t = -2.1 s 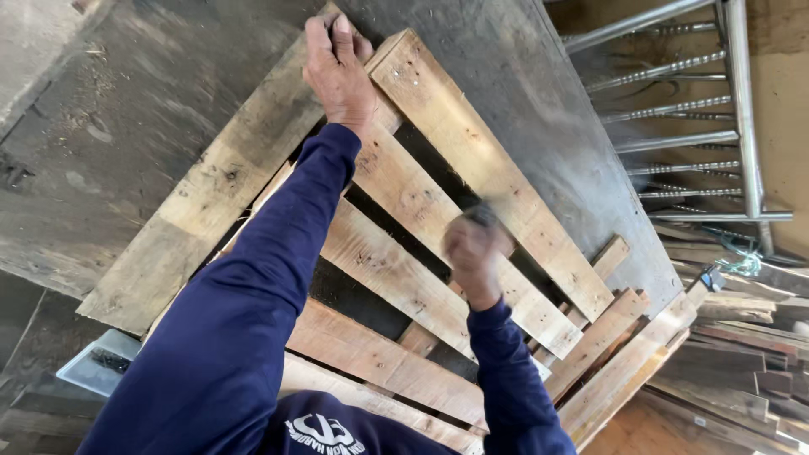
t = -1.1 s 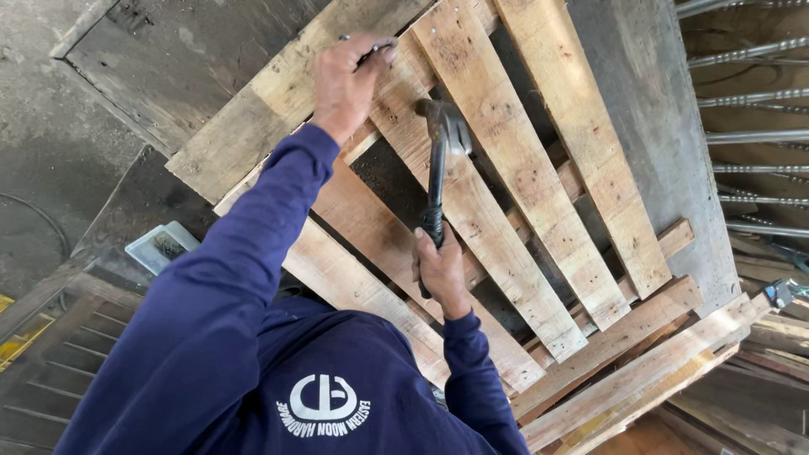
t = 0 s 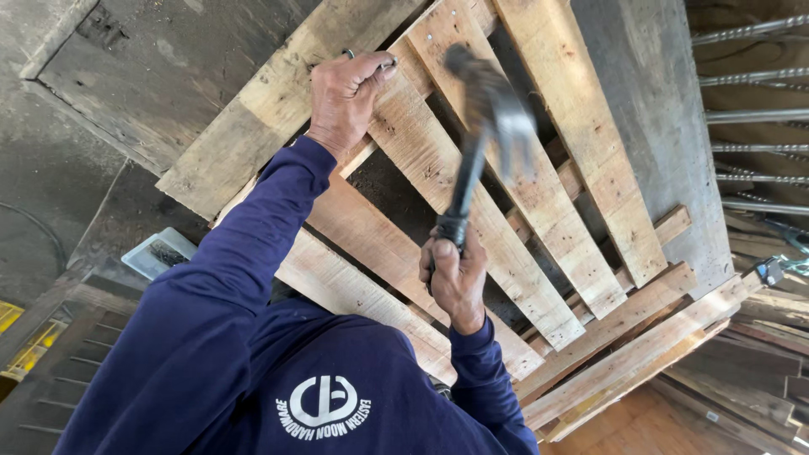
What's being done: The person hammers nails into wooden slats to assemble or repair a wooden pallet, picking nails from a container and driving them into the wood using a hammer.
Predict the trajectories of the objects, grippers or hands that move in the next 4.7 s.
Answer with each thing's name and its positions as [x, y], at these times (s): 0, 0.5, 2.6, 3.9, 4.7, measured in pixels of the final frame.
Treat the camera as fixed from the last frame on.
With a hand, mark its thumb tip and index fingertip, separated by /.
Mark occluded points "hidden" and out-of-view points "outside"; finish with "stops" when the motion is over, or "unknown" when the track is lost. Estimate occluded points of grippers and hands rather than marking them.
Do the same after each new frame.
claw hammer with black grip: [468, 171] [517, 163] [603, 284] [421, 189] [402, 210]
handful of dark nails: [383, 66] [325, 60] [320, 97] [338, 112] [265, 90]
left hand: [392, 69]/[392, 60] [351, 60]/[348, 60] [345, 96]/[341, 87] [349, 108]/[357, 98] [251, 96]/[249, 78]
right hand: [442, 236]/[436, 227] [482, 226]/[458, 222] [552, 318]/[549, 257] [423, 258]/[422, 251] [431, 257]/[429, 250]

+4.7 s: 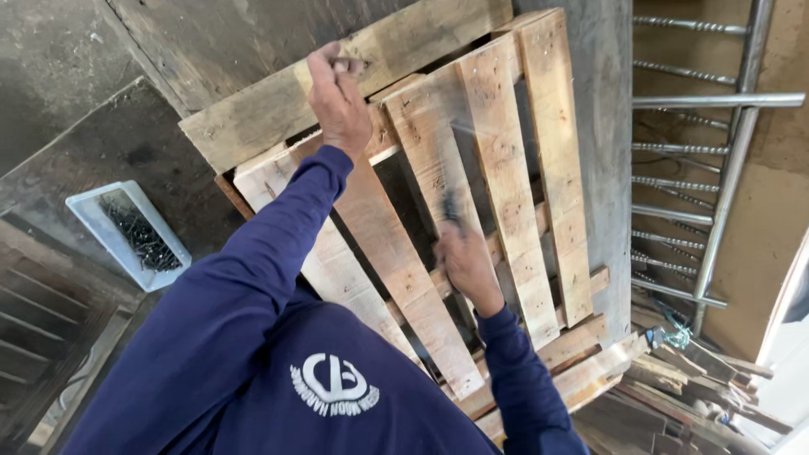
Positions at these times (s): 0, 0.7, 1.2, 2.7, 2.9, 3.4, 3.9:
claw hammer with black grip: [449, 190] [581, 169] [433, 200] [408, 235] [376, 215] [386, 221] [347, 264]
handful of dark nails: [346, 64] [332, 50] [313, 156] [328, 139] [323, 143] [274, 148] [287, 143]
left hand: [333, 65]/[336, 50] [345, 53]/[339, 31] [312, 123]/[308, 121] [337, 140]/[339, 132] [331, 141]/[341, 133] [297, 161]/[291, 143] [304, 155]/[297, 140]
right hand: [467, 232]/[461, 229] [506, 238]/[490, 238] [418, 254]/[414, 257] [377, 287]/[377, 276] [370, 267]/[372, 271] [374, 269]/[379, 268] [352, 304]/[364, 294]

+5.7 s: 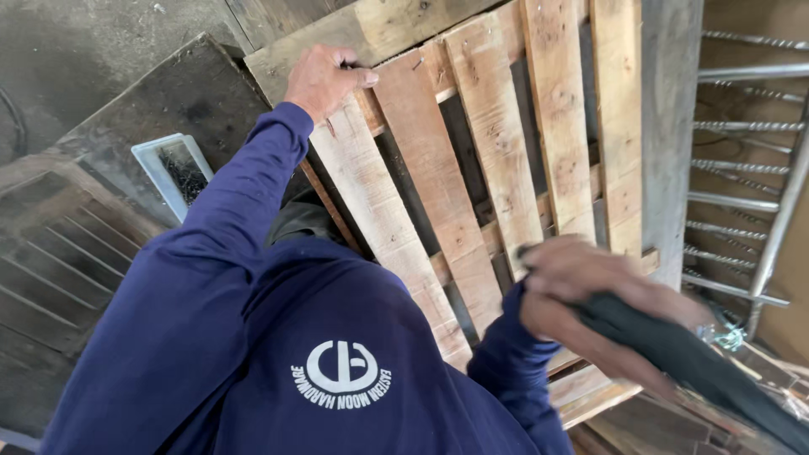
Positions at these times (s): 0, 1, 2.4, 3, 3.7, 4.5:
claw hammer with black grip: [720, 373] [781, 263] [440, 177] [463, 182] [465, 141] [496, 178]
handful of dark nails: [350, 66] [345, 61] [356, 93] [380, 87] [294, 70] [270, 85]
left hand: [372, 81]/[359, 78] [370, 73]/[343, 55] [377, 96]/[377, 91] [390, 87]/[390, 81] [290, 64]/[288, 49] [248, 70]/[253, 68]
right hand: [625, 387]/[590, 280] [627, 241]/[598, 196] [429, 236]/[426, 236] [430, 231]/[429, 219] [468, 210]/[464, 206] [451, 221]/[454, 207]

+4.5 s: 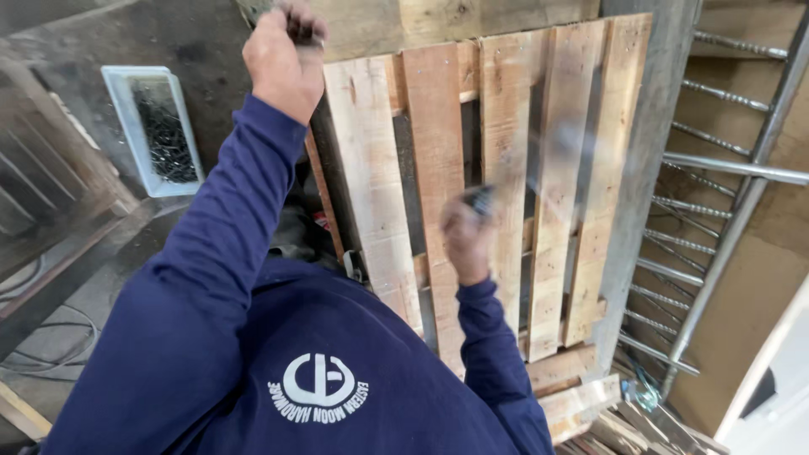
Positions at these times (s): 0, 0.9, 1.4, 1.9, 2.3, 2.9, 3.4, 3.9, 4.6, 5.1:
claw hammer with black grip: [518, 171] [403, 214] [401, 178] [481, 180] [703, 366] [529, 232] [491, 227] [423, 180] [388, 206] [455, 210]
left hand: [282, 7]/[289, 7] [299, 87]/[296, 80] [329, 88]/[330, 75] [313, 135]/[305, 121] [314, 142]/[316, 129] [318, 145]/[324, 135] [317, 142]/[331, 145] [321, 142]/[334, 144] [171, 157]/[165, 152] [175, 117]/[161, 117]
right hand: [465, 204]/[467, 195] [372, 256]/[375, 252] [374, 226]/[380, 223] [393, 223]/[391, 216] [475, 261]/[471, 213] [387, 206]/[390, 202] [392, 213]/[397, 195] [398, 234]/[396, 227] [361, 251]/[363, 256] [418, 260]/[419, 257]

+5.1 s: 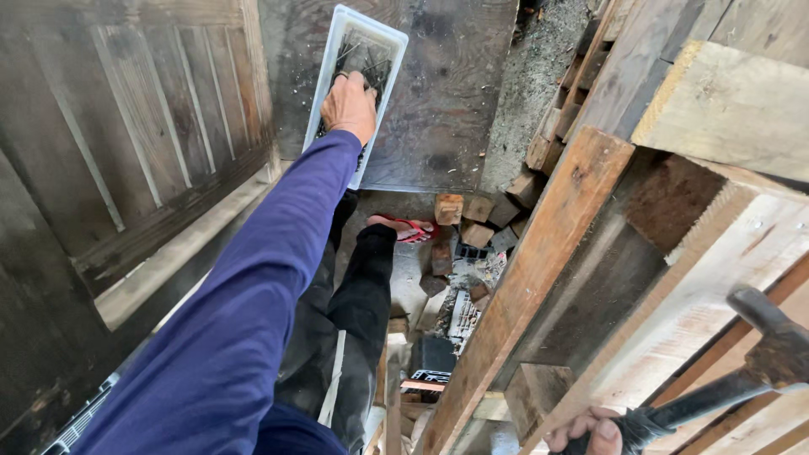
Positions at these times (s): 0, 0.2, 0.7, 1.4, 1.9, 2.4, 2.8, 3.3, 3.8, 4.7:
claw hammer with black grip: [702, 398] [709, 396] [701, 394] outside outside outside outside outside outside outside
handful of dark nails: hidden hidden [339, 120] [694, 368] outside hidden hidden hidden hidden outside
left hand: [376, 94]/[361, 86] [369, 93]/[359, 90] [333, 96]/[343, 97] [706, 385]/[719, 372] outside outside outside outside unknown
right hand: [606, 427]/[601, 415] [606, 430]/[600, 419] [609, 422]/[597, 411] outside outside outside outside outside outside outside

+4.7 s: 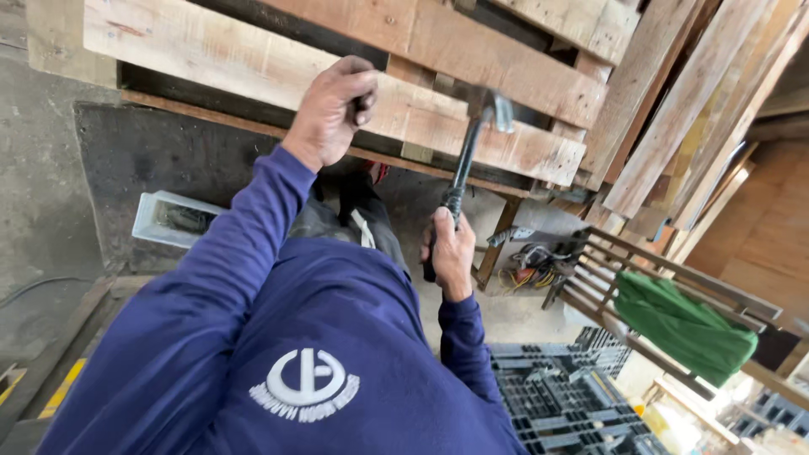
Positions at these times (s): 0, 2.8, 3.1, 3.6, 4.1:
claw hammer with black grip: [463, 171] [450, 161] [549, 135] outside outside
handful of dark nails: [355, 107] outside [354, 13] outside outside
left hand: [367, 74]/[360, 78] [371, 9]/outside [365, 3]/outside outside outside
right hand: [442, 207]/[436, 217] [447, 201]/[448, 212] [517, 172]/[512, 167] outside outside

